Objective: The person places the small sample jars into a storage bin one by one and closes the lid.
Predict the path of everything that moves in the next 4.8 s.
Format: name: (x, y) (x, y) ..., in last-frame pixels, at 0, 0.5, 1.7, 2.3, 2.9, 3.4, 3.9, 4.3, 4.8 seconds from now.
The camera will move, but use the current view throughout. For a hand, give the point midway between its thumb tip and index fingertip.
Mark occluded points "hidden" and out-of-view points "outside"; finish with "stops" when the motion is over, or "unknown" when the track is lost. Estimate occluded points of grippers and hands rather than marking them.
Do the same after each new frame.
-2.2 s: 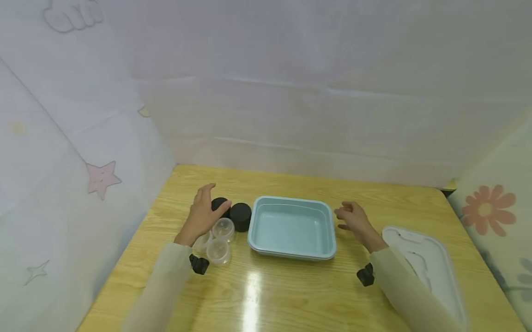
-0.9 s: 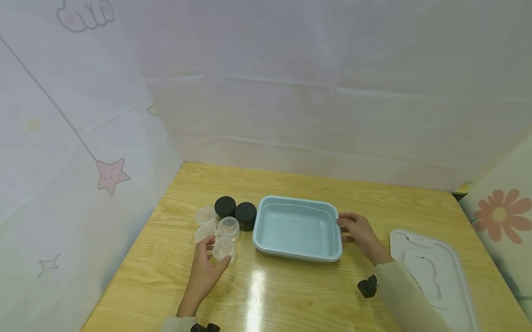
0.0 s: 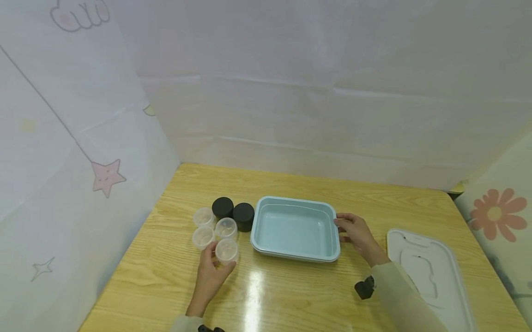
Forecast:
small clear plastic jar: (227, 252) (227, 251) (227, 244) (232, 234) (251, 222) (274, 211) (295, 213) (307, 216) (314, 220)
left hand: (231, 254) (232, 252) (231, 243) (239, 232) (259, 220) (281, 209) (303, 212) (316, 214) (323, 220)

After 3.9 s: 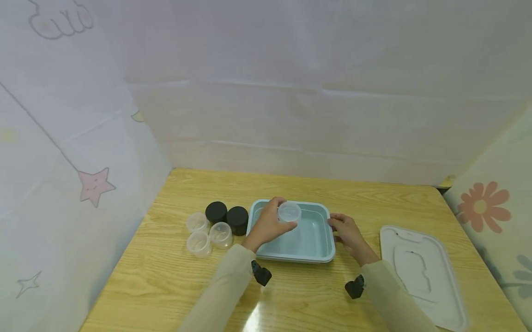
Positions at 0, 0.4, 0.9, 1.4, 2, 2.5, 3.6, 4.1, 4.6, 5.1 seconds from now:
small clear plastic jar: (289, 214) (302, 217) (309, 221) (311, 222) (312, 224) stops
left hand: (297, 213) (310, 215) (317, 220) (319, 222) (320, 223) (313, 220) (283, 207) (260, 207) (233, 208) (210, 222)

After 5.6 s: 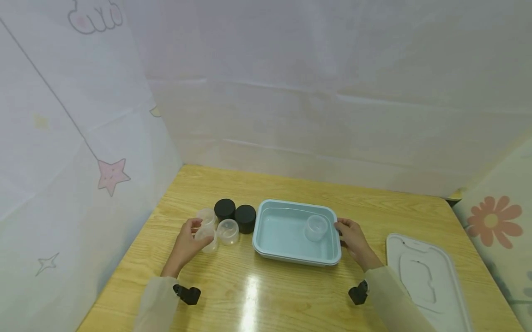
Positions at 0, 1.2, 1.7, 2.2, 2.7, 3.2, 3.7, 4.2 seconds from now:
small clear plastic jar: (206, 240) (206, 238) (205, 234) (204, 229) (206, 222) (220, 216) (239, 210) (260, 208)
left hand: (211, 229) (210, 238) (209, 233) (208, 229) (210, 222) (224, 215) (243, 210) (265, 208)

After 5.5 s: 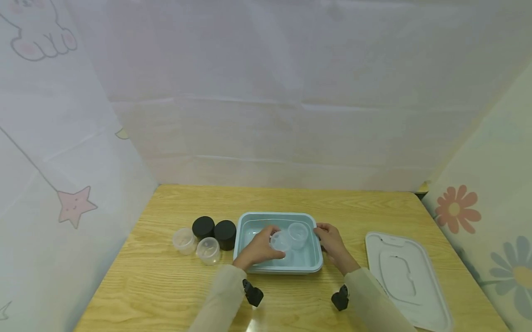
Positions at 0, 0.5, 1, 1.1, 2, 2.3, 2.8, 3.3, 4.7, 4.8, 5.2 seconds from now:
small clear plastic jar: (281, 243) (289, 249) (294, 252) (295, 252) (301, 253) stops
left hand: (289, 245) (296, 252) (301, 255) (303, 256) (308, 256) (308, 255) (304, 253) (284, 236) (213, 240) (213, 242) (213, 245)

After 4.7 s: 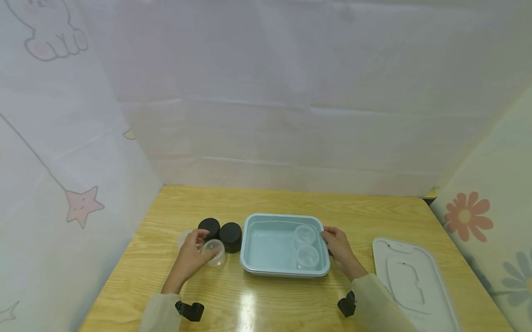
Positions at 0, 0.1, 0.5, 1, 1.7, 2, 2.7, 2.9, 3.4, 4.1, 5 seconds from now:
small clear plastic jar: (214, 253) (214, 253) (214, 253) (218, 256) (220, 252) (220, 246) (228, 240) (229, 238) (242, 232) (267, 229) (283, 234)
left hand: (218, 242) (218, 244) (218, 248) (226, 257) (229, 253) (229, 247) (236, 240) (238, 237) (251, 231) (276, 228) (291, 234)

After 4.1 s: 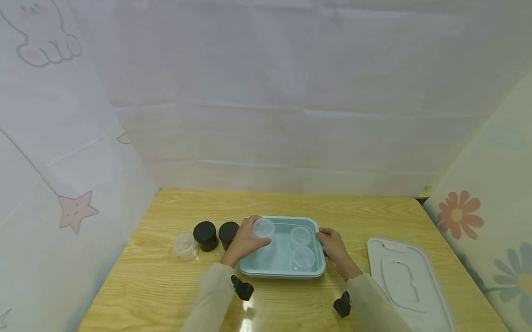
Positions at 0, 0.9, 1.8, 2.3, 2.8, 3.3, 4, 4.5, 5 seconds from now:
small clear plastic jar: (263, 231) (279, 236) stops
left hand: (272, 230) (287, 236) (281, 238) (273, 230) (251, 229) (225, 229) (185, 237) (189, 242) (191, 243)

